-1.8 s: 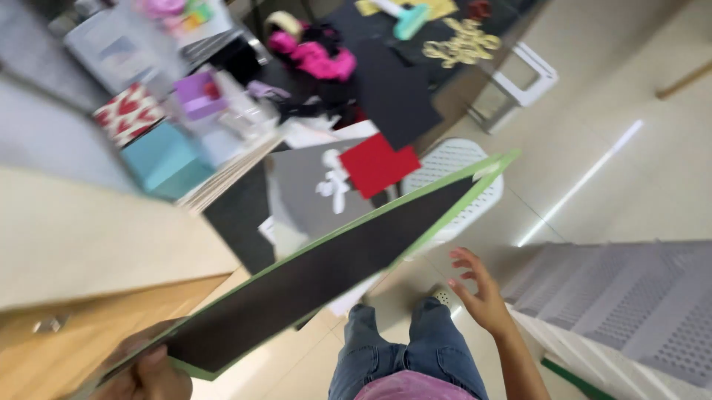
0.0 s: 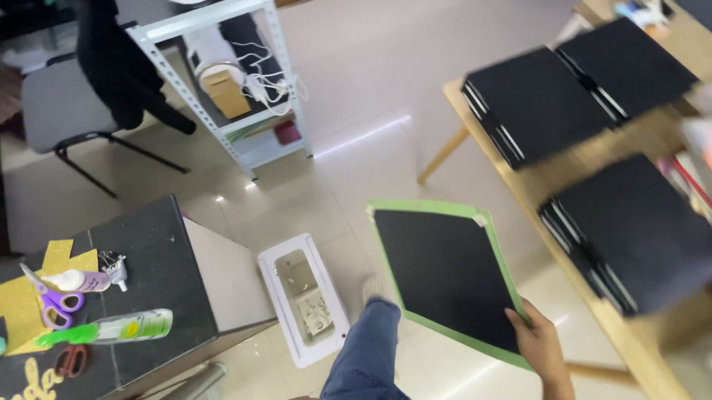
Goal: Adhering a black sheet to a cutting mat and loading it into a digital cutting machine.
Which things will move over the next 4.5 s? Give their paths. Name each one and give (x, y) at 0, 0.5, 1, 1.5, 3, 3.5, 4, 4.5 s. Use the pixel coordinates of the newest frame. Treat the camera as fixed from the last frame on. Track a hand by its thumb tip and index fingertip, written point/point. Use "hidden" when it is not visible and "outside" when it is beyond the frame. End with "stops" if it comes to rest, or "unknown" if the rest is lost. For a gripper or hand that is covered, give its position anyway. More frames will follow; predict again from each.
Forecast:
green cutting mat with black sheet: (448, 278) (436, 60) outside outside outside outside outside outside
right hand: (508, 314)/(506, 300) (479, 89)/(482, 80) outside outside outside outside outside outside

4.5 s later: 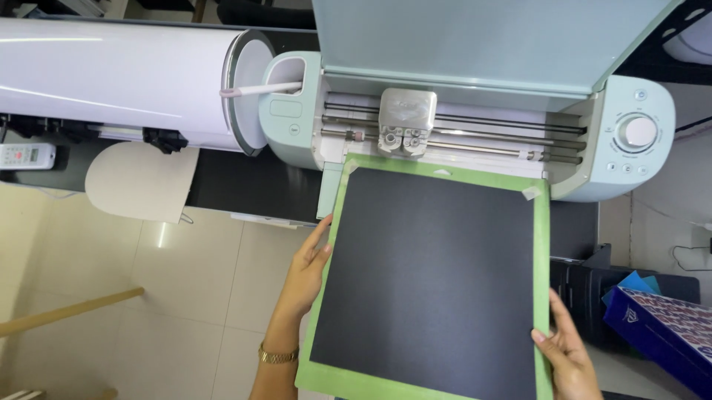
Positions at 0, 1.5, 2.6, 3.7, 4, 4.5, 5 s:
green cutting mat with black sheet: (433, 280) (425, 262) (423, 256) (422, 252) stops
left hand: (329, 245)/(329, 216) (327, 233)/(329, 209) (410, 371)/(407, 372) (416, 369)/(397, 379) (415, 366)/(400, 375) (416, 362)/(400, 379) (409, 358)/(414, 367)
right hand: (533, 334)/(545, 288) (522, 309)/(538, 268) (597, 245)/(609, 221) (581, 202)/(599, 172) (577, 201)/(596, 172) (553, 225)/(589, 193) (560, 220)/(604, 182)

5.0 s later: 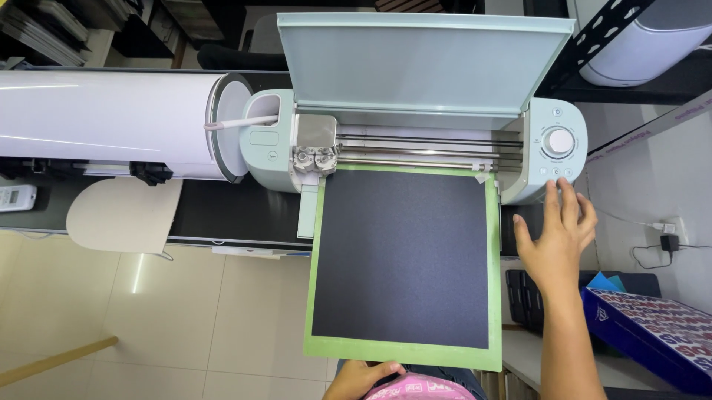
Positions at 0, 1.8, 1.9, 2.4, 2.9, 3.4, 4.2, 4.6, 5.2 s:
left hand: (399, 362)/(405, 372) (396, 362)/(396, 355) (397, 362)/(393, 353) (397, 362)/(395, 348) (399, 361)/(396, 345) (400, 359)/(393, 346) (400, 361)/(395, 345) (399, 361)/(397, 344) (401, 363)/(397, 350)
right hand: (519, 218)/(549, 182) (520, 216)/(551, 177) (524, 214)/(551, 178) (527, 212)/(549, 181) (526, 215)/(547, 184) (528, 212)/(548, 181) (541, 258)/(538, 241) (513, 276)/(507, 263) (522, 282)/(544, 245)

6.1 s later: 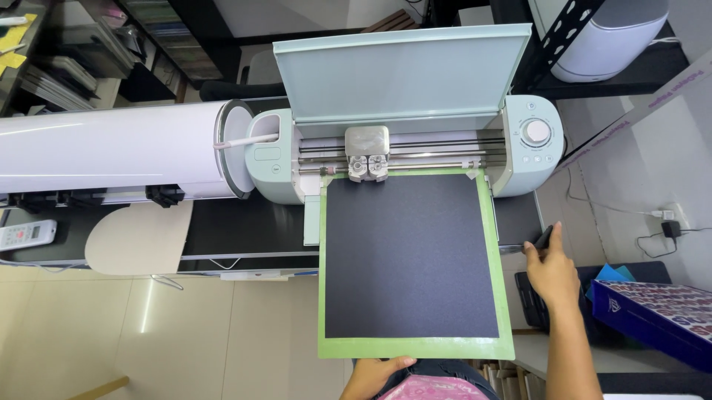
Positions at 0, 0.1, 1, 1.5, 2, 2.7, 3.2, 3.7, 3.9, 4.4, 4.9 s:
left hand: (413, 359)/(409, 345) (413, 360)/(409, 344) (414, 360)/(409, 360) (414, 361)/(411, 357) (414, 361)/(410, 357) (414, 362)/(410, 358) (414, 360)/(411, 351) (414, 361)/(407, 339) stops
right hand: (530, 245)/(559, 223) (530, 244)/(560, 224) (532, 243)/(558, 224) (532, 243)/(558, 226) (532, 243)/(558, 225) (531, 243)/(557, 225) (531, 243)/(557, 225) (407, 203)/(405, 180) (403, 204)/(401, 184) (373, 218)/(371, 197) (373, 222)/(372, 199)

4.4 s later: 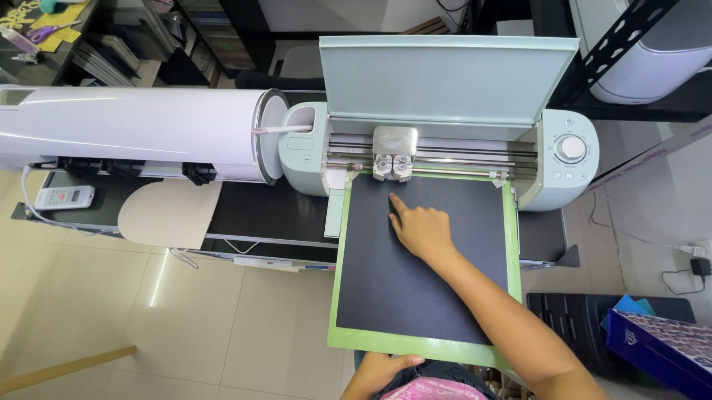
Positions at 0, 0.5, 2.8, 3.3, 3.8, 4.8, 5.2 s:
right hand: (393, 215)/(393, 194) (393, 219)/(394, 196) (549, 345)/(553, 331) (570, 227)/(567, 229) (552, 219)/(564, 227) stops

